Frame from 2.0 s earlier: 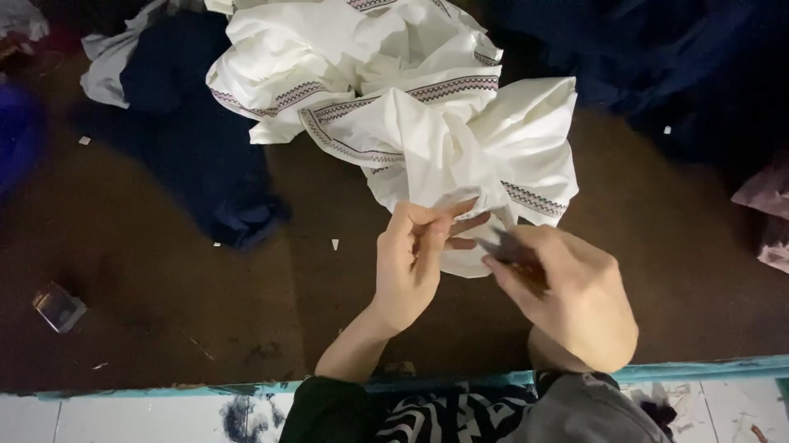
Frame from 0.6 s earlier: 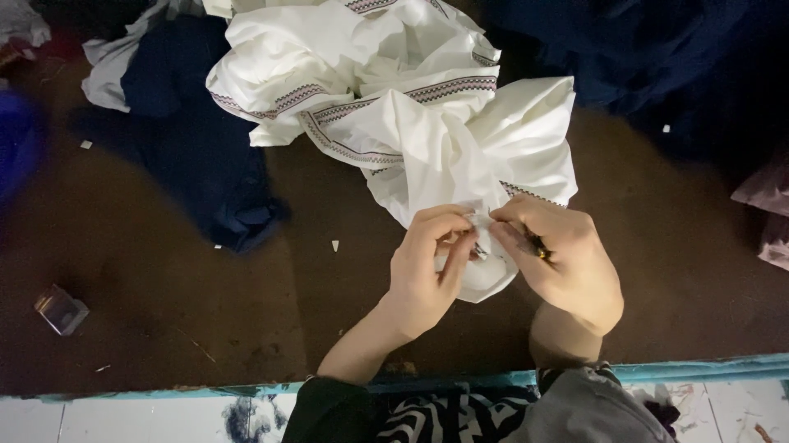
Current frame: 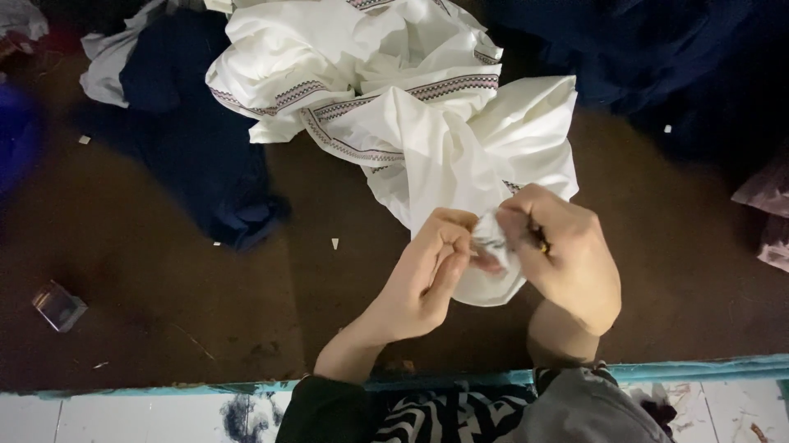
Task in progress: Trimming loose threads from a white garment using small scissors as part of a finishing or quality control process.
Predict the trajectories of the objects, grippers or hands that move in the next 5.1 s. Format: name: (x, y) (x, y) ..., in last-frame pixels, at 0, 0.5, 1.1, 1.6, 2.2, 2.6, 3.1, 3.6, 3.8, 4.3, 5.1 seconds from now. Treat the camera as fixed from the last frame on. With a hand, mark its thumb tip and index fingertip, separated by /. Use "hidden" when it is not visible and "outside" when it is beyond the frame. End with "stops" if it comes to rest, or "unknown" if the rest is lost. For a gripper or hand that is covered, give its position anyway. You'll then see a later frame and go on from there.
white shirt with patterned trim: (462, 158) (466, 157) (462, 155) (457, 152) (461, 158) (466, 170) (495, 229) (489, 219) (487, 211) (461, 197) (561, 210)
small thread snips: (536, 235) (557, 241) (537, 249) (518, 237) (574, 231) (599, 284) (660, 327) (634, 298) (617, 352) (579, 332) hidden
left hand: (463, 254)/(470, 260) (325, 188)/(336, 186) (474, 244)/(487, 237) (462, 224)/(466, 227) (468, 236)/(453, 200) (439, 273)/(451, 269) (544, 440)/(531, 385) (531, 396)/(533, 366) (489, 335)/(481, 316) (551, 364)/(552, 346) (259, 266)/(249, 258)
right hand: (508, 217)/(509, 226) (520, 219)/(539, 247) (501, 233)/(493, 228) (503, 225)/(494, 228) (545, 225)/(531, 229) (577, 291)/(588, 262) (584, 407)/(586, 393) (555, 360)/(546, 338) (568, 420)/(550, 390) (611, 325)/(546, 306) (766, 235)/(744, 233)

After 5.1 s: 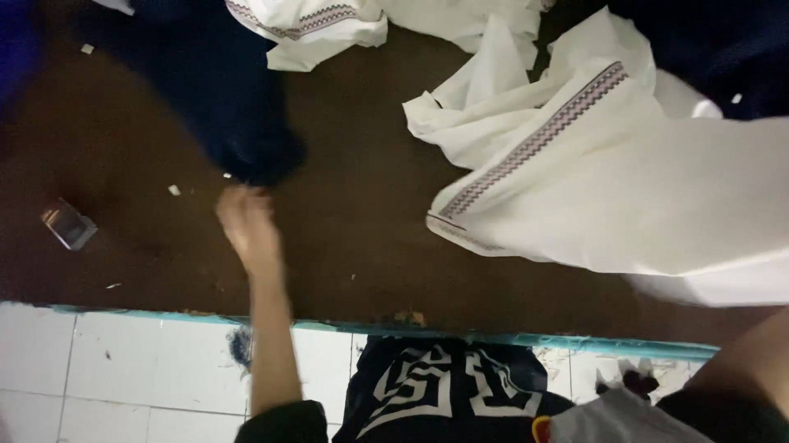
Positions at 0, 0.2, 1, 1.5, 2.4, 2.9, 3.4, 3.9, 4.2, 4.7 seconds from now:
white shirt with patterned trim: (598, 185) (597, 179) (592, 158) (588, 138) (619, 112) (520, 118) (514, 169) (502, 195) stops
small thread snips: hidden hidden hidden (659, 47) hidden hidden hidden (656, 142) (666, 139) (743, 164)
left hand: (273, 209)/(264, 200) (533, 329)/(547, 311) (385, 252)/(391, 246) (584, 209)/(552, 185) (472, 94)/(460, 89) (258, 1)/outside (372, 86)/(364, 77) (425, 218)/(389, 194) (352, 203)/(362, 202) (342, 153)/(349, 162)

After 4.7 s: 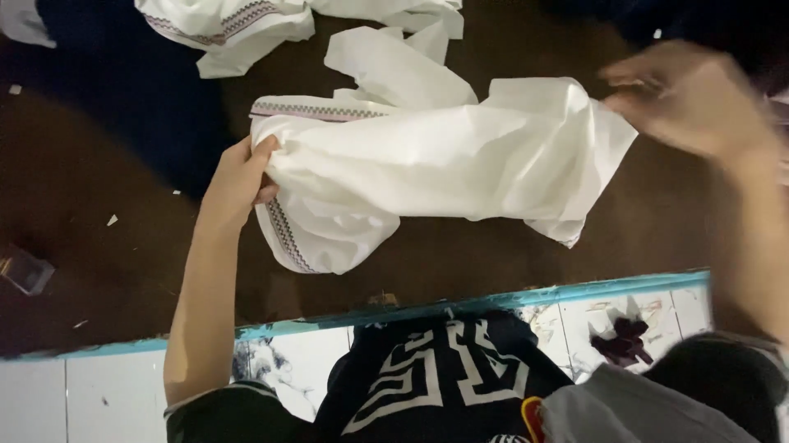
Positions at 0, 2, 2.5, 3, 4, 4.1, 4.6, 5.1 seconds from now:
white shirt with patterned trim: (438, 160) hidden outside (428, 114) (437, 148) stops
small thread snips: (650, 86) hidden hidden (591, 217) (482, 292) (490, 276) (467, 240) (454, 237)

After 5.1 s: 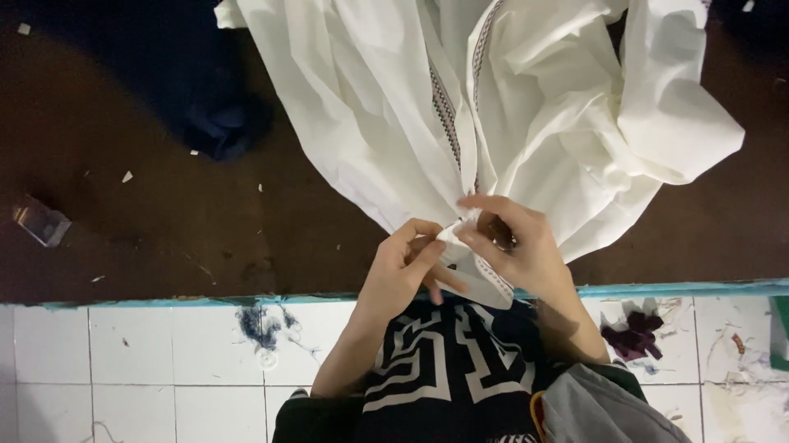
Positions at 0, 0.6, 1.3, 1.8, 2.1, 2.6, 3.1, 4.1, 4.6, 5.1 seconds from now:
small thread snips: (498, 230) (503, 223) (464, 287) (478, 228) (477, 230) (569, 238) (463, 257) (447, 269) (431, 269) (431, 270)
left hand: (444, 245)/(450, 239) (431, 264)/(439, 255) (417, 207)/(419, 214) (429, 218)/(432, 226) (432, 217)/(434, 227) (365, 273)/(369, 244) (337, 251)/(302, 246) (392, 233)/(395, 228) (380, 228)/(382, 225) (378, 228)/(386, 236)
right hand: (465, 231)/(466, 204) (470, 230)/(473, 216) (428, 307)/(427, 260) (442, 221)/(444, 223) (442, 217)/(439, 221) (538, 226)/(531, 220) (459, 267)/(459, 241) (451, 274)/(441, 248) (450, 260)/(438, 256) (454, 260)/(445, 254)

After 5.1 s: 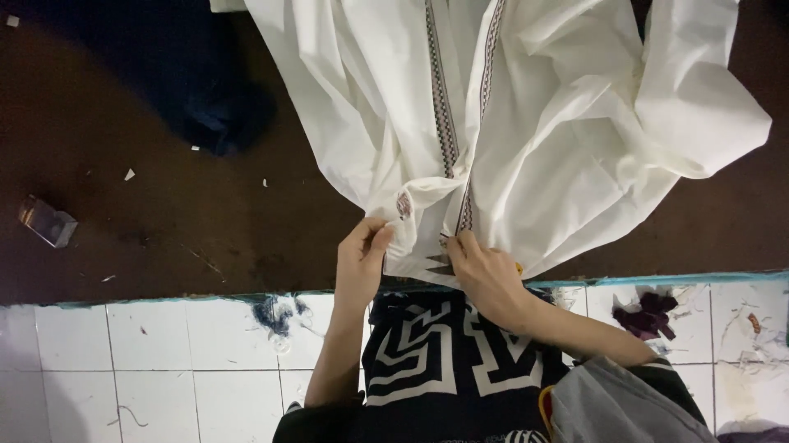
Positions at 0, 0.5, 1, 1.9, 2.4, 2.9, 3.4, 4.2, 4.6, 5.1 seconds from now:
white shirt with patterned trim: (499, 123) (505, 121) (506, 117) (507, 117) (513, 115) (511, 109) (507, 113) (500, 119) stops
small thread snips: (444, 265) (480, 244) (521, 254) (521, 244) (525, 248) (520, 237) (514, 238) (518, 231) (519, 232) (505, 245)
left hand: (389, 225)/(397, 233) (431, 247)/(425, 240) (487, 237)/(482, 233) (492, 232)/(486, 230) (498, 227)/(491, 230) (500, 230)/(496, 219) (481, 217)/(468, 205) (490, 237)/(468, 217) (484, 233)/(475, 221) (476, 231)/(471, 230)
right hand: (468, 254)/(458, 248) (468, 256)/(473, 235) (494, 239)/(505, 241) (488, 235)/(497, 232) (505, 225)/(501, 222) (507, 217)/(508, 213) (498, 218)/(496, 212) (490, 220)/(479, 220) (487, 224)/(481, 224) (480, 240)/(488, 235)

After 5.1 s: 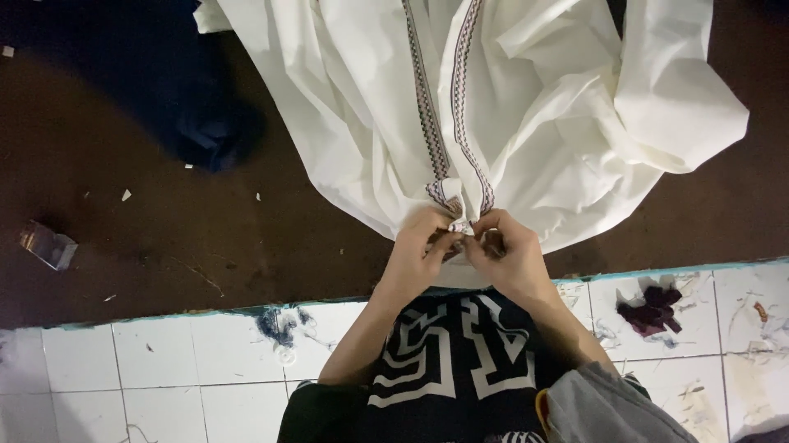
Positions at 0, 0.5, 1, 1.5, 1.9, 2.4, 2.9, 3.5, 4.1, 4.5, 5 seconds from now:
small thread snips: (493, 244) (479, 269) (506, 258) (512, 293) (484, 285) (468, 291) (470, 294) (462, 237) (472, 220) (473, 239) (461, 279)
left hand: (462, 231)/(458, 230) (449, 251)/(442, 202) (425, 245)/(445, 224) (433, 286)/(435, 252) (473, 221)/(438, 209) (418, 161)/(424, 167) (460, 200)/(452, 198) (439, 206)/(437, 206) (433, 239)/(435, 224) (435, 227)/(423, 216) (442, 230)/(428, 227)
right hand: (469, 240)/(476, 234) (469, 254)/(466, 224) (494, 277)/(476, 246) (501, 297)/(490, 273) (472, 286)/(456, 257) (474, 285)/(442, 247) (484, 301)/(446, 250) (445, 243)/(452, 224) (446, 217)/(448, 217) (442, 232)/(441, 224) (461, 288)/(442, 249)

